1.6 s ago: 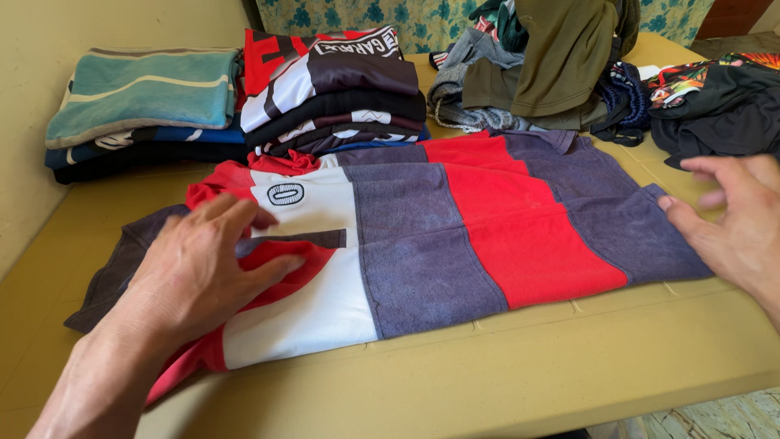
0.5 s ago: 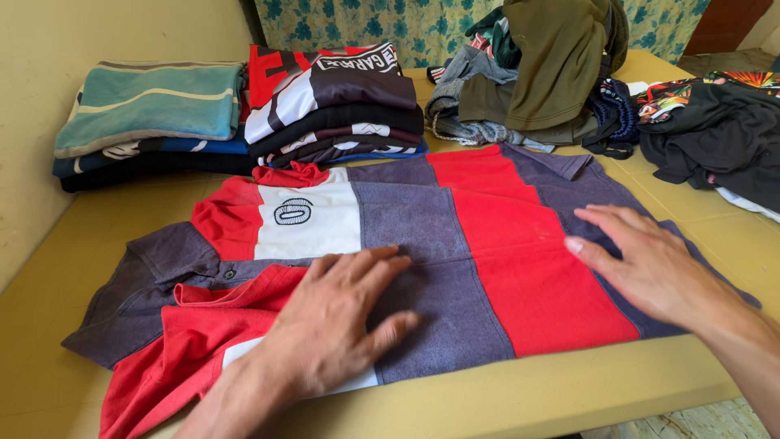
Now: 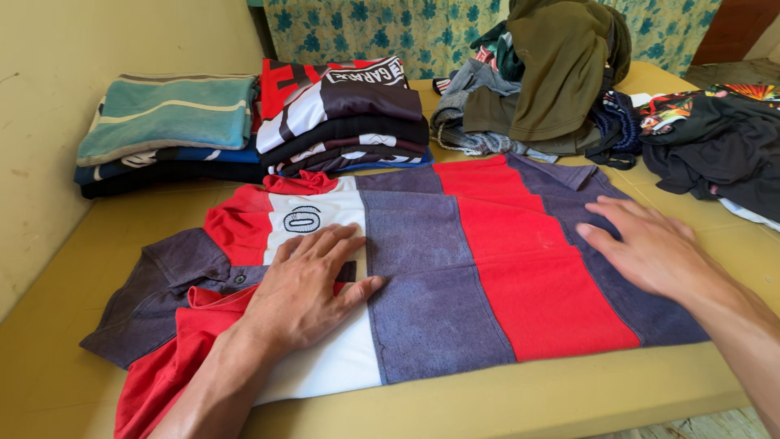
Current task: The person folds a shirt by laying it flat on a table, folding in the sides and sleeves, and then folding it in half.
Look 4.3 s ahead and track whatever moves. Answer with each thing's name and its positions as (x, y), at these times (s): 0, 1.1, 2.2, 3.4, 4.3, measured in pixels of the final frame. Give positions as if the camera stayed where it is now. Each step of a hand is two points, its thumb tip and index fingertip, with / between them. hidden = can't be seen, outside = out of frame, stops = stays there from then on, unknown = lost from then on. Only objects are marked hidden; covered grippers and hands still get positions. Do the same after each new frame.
red, white and slate-blue striped polo shirt: (417, 266) (415, 269) (419, 270) (403, 277) (407, 277)
left hand: (375, 284)/(359, 237) (372, 265)/(354, 232) (334, 216)/(321, 199) (287, 282)/(278, 249) (231, 296)/(208, 269)
right hand: (579, 231)/(591, 203) (515, 203)/(524, 175) (561, 227)/(564, 199) (392, 266)/(388, 240) (299, 252)/(290, 233)

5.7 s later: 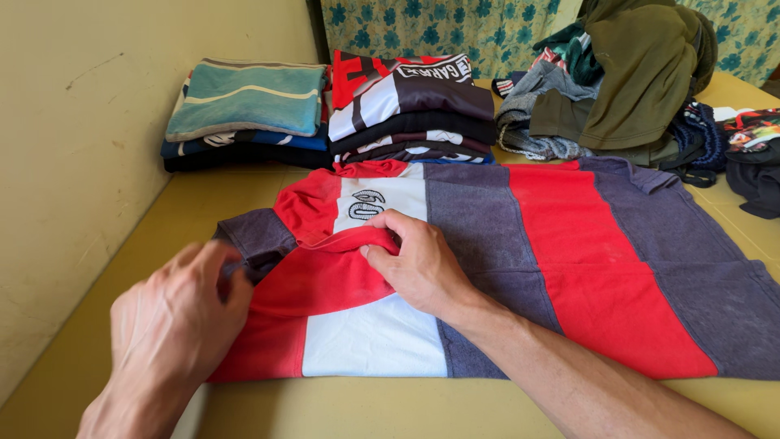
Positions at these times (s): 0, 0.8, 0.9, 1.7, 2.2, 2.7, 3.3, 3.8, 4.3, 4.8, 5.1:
red, white and slate-blue striped polo shirt: (475, 271) (492, 265) (492, 267) (485, 267) (486, 267) (480, 273) (477, 291) (472, 299) (461, 296) stops
left hand: (244, 276)/(234, 269) (271, 283)/(274, 260) (269, 306)/(276, 280) (264, 297)/(282, 277) (303, 289)/(295, 273) (377, 276)/(360, 234) (367, 296)/(350, 236) (397, 255)/(375, 207) (432, 240)/(412, 200) (416, 198)/(413, 170) (410, 194)/(404, 168)
right hand: (365, 250)/(367, 228) (383, 267)/(389, 243) (387, 275)/(392, 256) (388, 312)/(388, 297) (391, 309)/(395, 299) (498, 255)/(494, 223) (593, 279)/(594, 230) (589, 243)/(600, 211) (587, 228)/(598, 190) (597, 198)/(605, 166) (596, 197)/(609, 173)

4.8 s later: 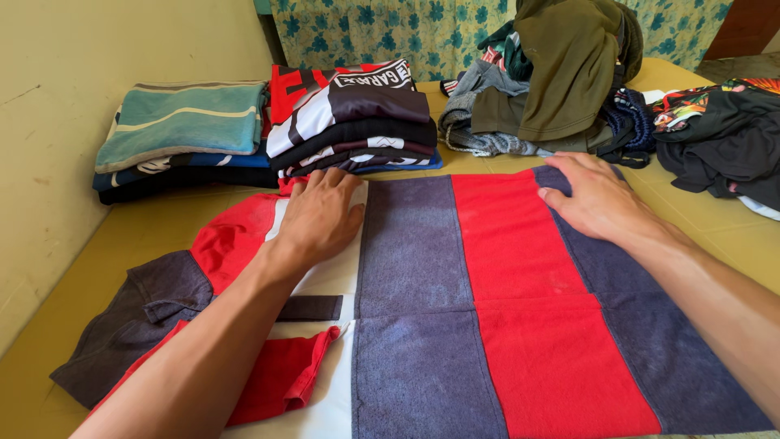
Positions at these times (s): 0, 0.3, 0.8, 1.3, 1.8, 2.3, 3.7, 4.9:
red, white and slate-blue striped polo shirt: (412, 310) (411, 305) (415, 308) (415, 320) (417, 322) (417, 323) (446, 283) (454, 284)
left hand: (360, 209)/(356, 180) (354, 204)/(347, 179) (338, 211)/(331, 189) (313, 263)/(309, 235) (266, 287)/(286, 263) (276, 311)/(279, 283) (436, 282)/(403, 224) unknown
right hand: (542, 190)/(547, 157) (542, 189)/(554, 164) (595, 195)/(609, 180) (630, 260)/(630, 232) (660, 262)/(648, 258) (684, 266)/(666, 269) (592, 208)/(624, 182) (587, 211)/(606, 178)

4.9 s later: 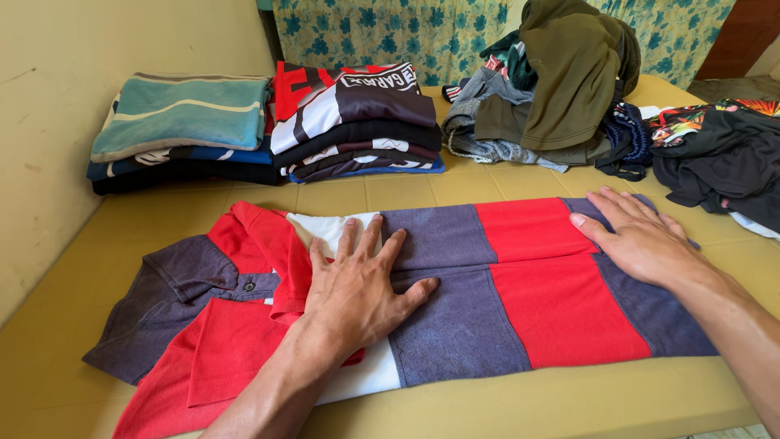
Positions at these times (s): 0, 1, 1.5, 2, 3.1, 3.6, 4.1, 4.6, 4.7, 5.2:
red, white and slate-blue striped polo shirt: (446, 288) (437, 294) (436, 294) (429, 305) (424, 304) (422, 308) stops
right hand: (576, 220)/(594, 190) (425, 259)/(426, 223) (426, 260)/(428, 226) (378, 258)/(382, 228) (380, 257)/(381, 230) (380, 258)/(382, 230) (368, 262)/(371, 225) (333, 250)/(333, 254) (338, 240)/(337, 245) (341, 261)/(335, 238)

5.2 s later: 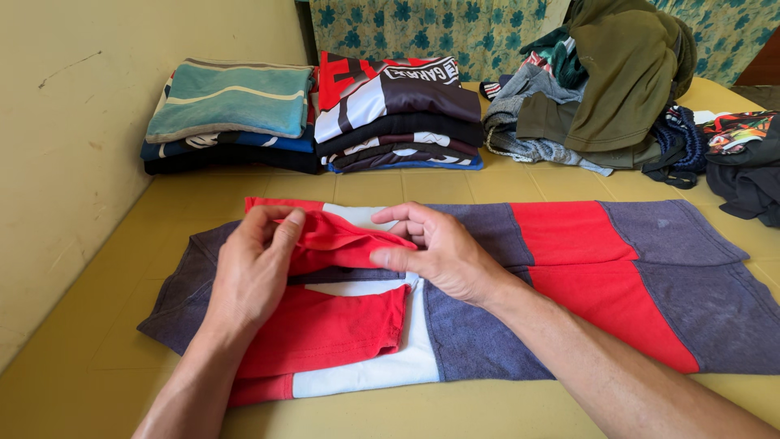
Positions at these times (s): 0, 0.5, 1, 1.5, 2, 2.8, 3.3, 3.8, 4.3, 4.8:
red, white and slate-blue striped polo shirt: (461, 305) (461, 301) (461, 299) (461, 300) (460, 310) (468, 319) (488, 303) stops
left hand: (298, 214)/(300, 217) (292, 216)/(297, 228) (277, 212)/(276, 210) (293, 232)/(295, 216) (296, 242)/(288, 216) (328, 239)/(291, 203) (332, 244)/(299, 206) (343, 260)/(312, 209) (332, 249)/(296, 200) (415, 270)/(392, 218)
right hand: (382, 249)/(375, 226) (401, 218)/(390, 198) (407, 223)/(397, 197) (406, 225)/(402, 216) (403, 247)/(398, 239) (388, 263)/(389, 226) (394, 246)/(398, 213) (450, 245)/(454, 215) (484, 248)/(485, 211) (487, 245)/(491, 207)

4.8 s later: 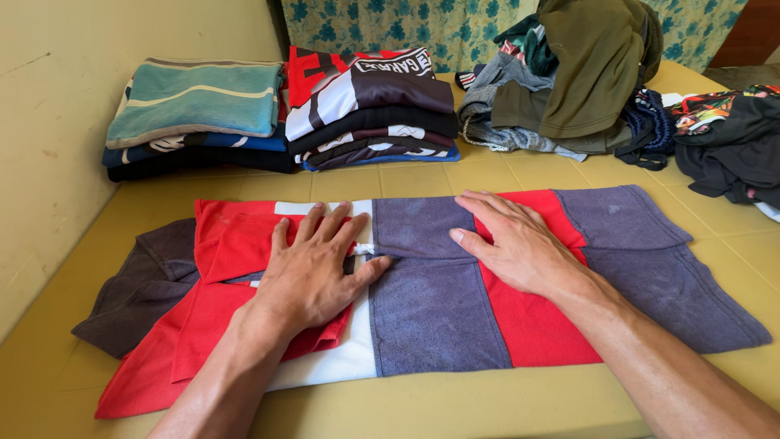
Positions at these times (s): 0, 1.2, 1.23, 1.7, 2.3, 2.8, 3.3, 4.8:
red, white and slate-blue striped polo shirt: (427, 278) (427, 278) (427, 278) (427, 278) (464, 313) (462, 315) (434, 289) (362, 298)
left hand: (386, 264)/(363, 213) (497, 252)/(471, 200) (504, 257)/(479, 205) (510, 275)/(487, 222) (511, 273)/(487, 220) (505, 273)/(484, 216) (438, 188)/(439, 187) (362, 198)/(367, 162)
right hand: (458, 236)/(462, 199) (572, 231)/(581, 201) (572, 231)/(581, 201) (620, 220)/(636, 200) (629, 230)/(672, 226) (632, 208)/(649, 207) (534, 187)/(542, 163) (387, 267)/(382, 234)

